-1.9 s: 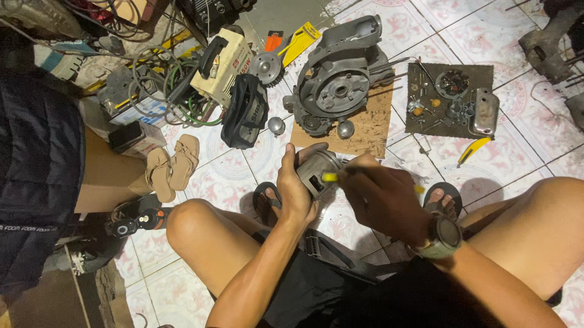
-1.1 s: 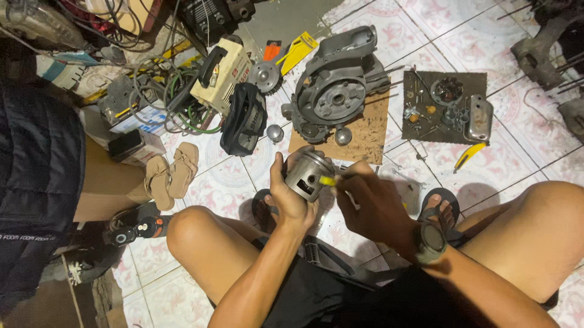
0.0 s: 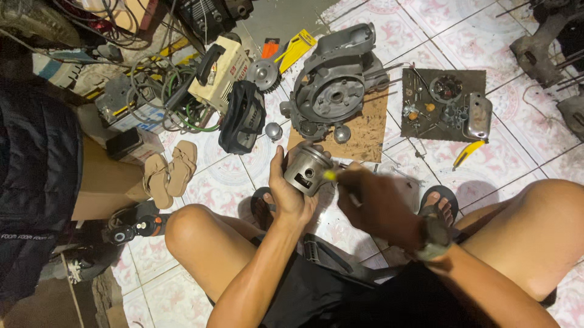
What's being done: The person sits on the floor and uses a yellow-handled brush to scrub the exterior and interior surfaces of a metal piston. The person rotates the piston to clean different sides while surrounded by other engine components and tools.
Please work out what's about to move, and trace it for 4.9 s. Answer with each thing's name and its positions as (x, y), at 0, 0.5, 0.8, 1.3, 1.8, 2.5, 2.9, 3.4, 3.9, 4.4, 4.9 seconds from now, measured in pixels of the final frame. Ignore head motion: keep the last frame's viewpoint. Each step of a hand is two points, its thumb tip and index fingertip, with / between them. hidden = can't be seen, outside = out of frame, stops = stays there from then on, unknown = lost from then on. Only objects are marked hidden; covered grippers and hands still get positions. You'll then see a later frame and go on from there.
yellow-handled brush: (367, 187) (360, 192) (355, 201) (361, 192) (362, 186) (359, 197) (377, 172) (385, 163) (373, 177) (370, 178) (366, 183)
left hand: (281, 148)/(311, 143) (280, 151)/(308, 144) (278, 154)/(308, 145) (276, 157)/(307, 146) (274, 156)/(303, 143) (276, 155)/(307, 146) (282, 153)/(314, 147) (294, 151)/(325, 150) (286, 152)/(317, 150) (281, 151)/(312, 148) (276, 155)/(307, 148)
right hand: (327, 190)/(330, 188) (335, 195)/(336, 201) (334, 209)/(332, 212) (333, 197)/(335, 194) (336, 190)/(333, 193) (333, 197)/(331, 206) (349, 172)/(342, 181) (359, 176)/(349, 181) (346, 184)/(342, 195) (336, 190)/(336, 183) (330, 208)/(317, 206)

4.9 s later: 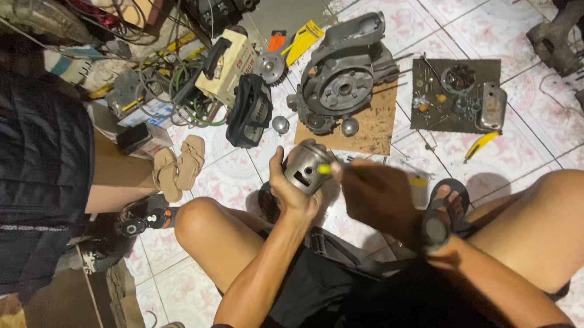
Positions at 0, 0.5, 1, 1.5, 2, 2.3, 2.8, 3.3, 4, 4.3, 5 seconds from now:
yellow-handled brush: (372, 176) (364, 179) (367, 188) (360, 183) (359, 183) (366, 187) (363, 186) (367, 189) (365, 184) (364, 185) (360, 178)
left hand: (281, 148)/(312, 141) (276, 147)/(306, 135) (285, 151)/(322, 134) (275, 152)/(309, 138) (271, 153)/(303, 138) (266, 154)/(299, 137) (263, 153)/(296, 136) (268, 154)/(302, 137) (273, 148)/(309, 134) (272, 149)/(310, 135) (277, 147)/(312, 135)
right hand: (335, 201)/(322, 199) (340, 200)/(334, 195) (346, 191)/(333, 187) (339, 187)/(339, 192) (339, 183)/(331, 187) (345, 194)/(347, 198) (340, 192)/(345, 195) (343, 195)/(349, 200) (346, 184)/(328, 179) (344, 189)/(334, 190) (335, 183)/(338, 194)

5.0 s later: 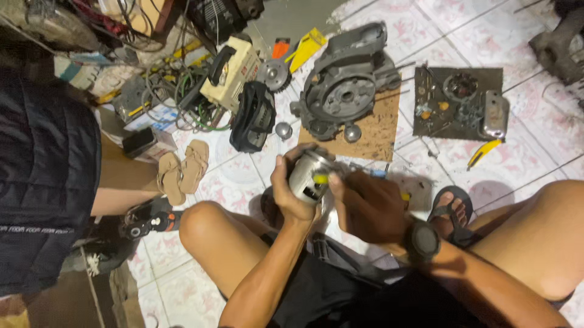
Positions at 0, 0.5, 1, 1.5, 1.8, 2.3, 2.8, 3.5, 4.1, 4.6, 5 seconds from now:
metal piston: (310, 177) (311, 175) (314, 176) (313, 171) (309, 171) (314, 173) (313, 173) (312, 176) (331, 176) (341, 171) (344, 174)
yellow-handled brush: (362, 188) (361, 187) (362, 182) (380, 183) (375, 185) (364, 192) (373, 185) (378, 167) (368, 166) (379, 162) (378, 161)
left hand: (280, 156)/(315, 144) (278, 155)/(311, 144) (286, 155)/(321, 145) (281, 148)/(316, 137) (282, 151)/(304, 142) (283, 153)/(314, 142) (281, 152)/(312, 142) (281, 152)/(313, 143) (309, 161)/(323, 142) (342, 177)/(331, 134) (338, 170)/(335, 135)
right hand: (337, 193)/(341, 204) (343, 194)/(337, 198) (339, 183)/(330, 176) (354, 180)/(350, 187) (350, 182)/(350, 194) (335, 192)/(344, 199) (353, 186)/(338, 185) (369, 166)/(369, 149) (353, 169)/(357, 149) (362, 167)/(366, 144) (361, 166)/(370, 136)

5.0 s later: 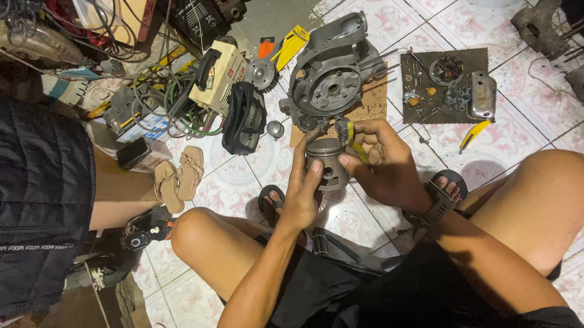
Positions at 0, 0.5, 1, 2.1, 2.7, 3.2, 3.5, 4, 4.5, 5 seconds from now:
metal piston: (326, 164) (312, 164) (318, 160) (316, 177) (320, 178) (325, 178) (324, 172) (323, 158) (318, 152) (311, 155)
yellow-handled brush: (358, 149) (367, 136) (363, 139) (346, 154) (352, 155) (355, 153) (360, 144) (375, 129) (380, 139) (377, 144)
left hand: (318, 161)/(315, 127) (295, 158)/(308, 123) (311, 162)/(311, 132) (292, 147)/(315, 155) (296, 146)/(314, 165) (308, 152)/(330, 147) (314, 155)/(333, 149) (306, 143)/(326, 131) (299, 144)/(330, 136) (295, 131)/(318, 127)
right hand: (342, 155)/(348, 125) (362, 143)/(364, 119) (344, 153)/(355, 118) (338, 183)/(346, 104) (341, 201)/(345, 101) (345, 198)/(344, 98) (347, 188)/(348, 88) (370, 139)/(380, 106) (369, 138)/(369, 127) (344, 152)/(349, 158)

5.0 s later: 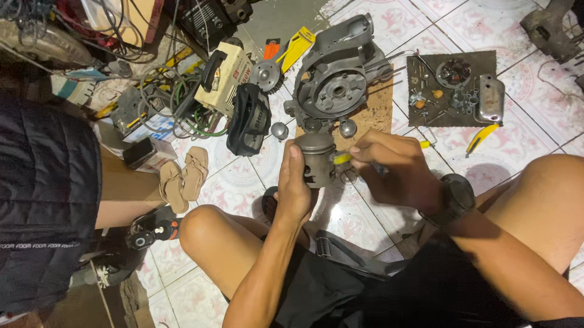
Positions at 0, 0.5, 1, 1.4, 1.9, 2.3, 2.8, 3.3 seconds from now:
metal piston: (316, 160) (322, 158) (320, 158) (326, 162) (323, 168) (326, 171) (330, 172) (332, 182)
yellow-handled brush: (382, 151) (383, 148) (401, 140) (381, 156) (388, 154) (388, 159) (385, 166) (385, 176)
left hand: (299, 137)/(322, 132) (300, 145)/(319, 136) (341, 173)/(305, 124) (351, 175)/(318, 137) (338, 178)/(324, 143) (338, 183)/(324, 145) (349, 183)/(328, 151) (352, 187)/(324, 166)
right hand: (349, 158)/(354, 165) (353, 159)/(363, 170) (393, 138)/(394, 131) (363, 162)/(362, 154) (358, 167)/(363, 177) (357, 169)/(366, 182) (352, 179)/(364, 188) (348, 190)/(367, 201)

